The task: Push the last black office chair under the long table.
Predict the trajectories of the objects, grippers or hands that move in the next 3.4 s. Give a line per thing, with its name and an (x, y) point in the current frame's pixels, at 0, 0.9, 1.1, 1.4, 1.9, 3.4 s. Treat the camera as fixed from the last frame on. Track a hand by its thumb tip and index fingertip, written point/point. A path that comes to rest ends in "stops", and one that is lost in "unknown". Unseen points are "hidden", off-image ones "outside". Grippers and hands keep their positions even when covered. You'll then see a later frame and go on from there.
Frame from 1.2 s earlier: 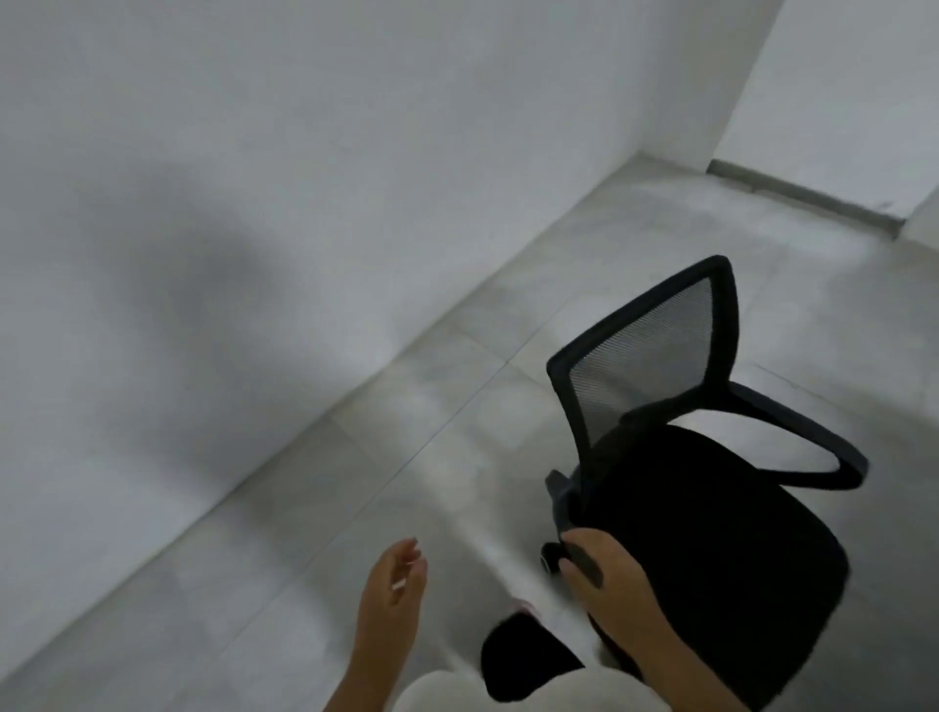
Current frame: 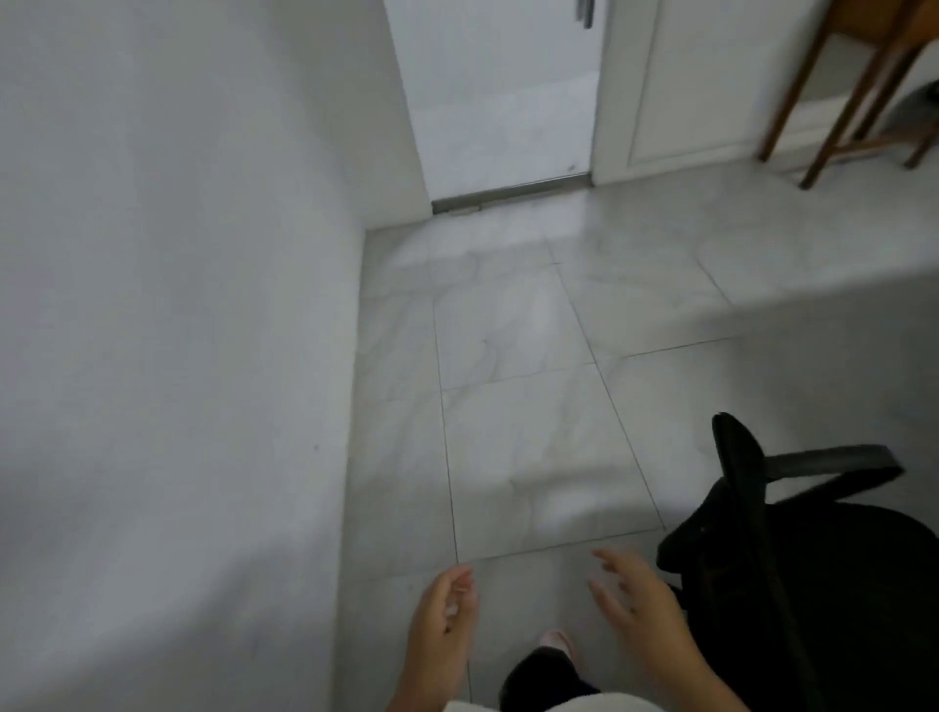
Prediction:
black mesh office chair: (800, 565) (894, 584) (934, 599) outside outside outside
left hand: (468, 597)/(473, 578) (739, 538)/(782, 547) (728, 544)/(762, 535) (868, 580)/(905, 556) outside outside
right hand: (589, 590)/(587, 559) (716, 689)/outside (757, 707)/outside outside outside outside

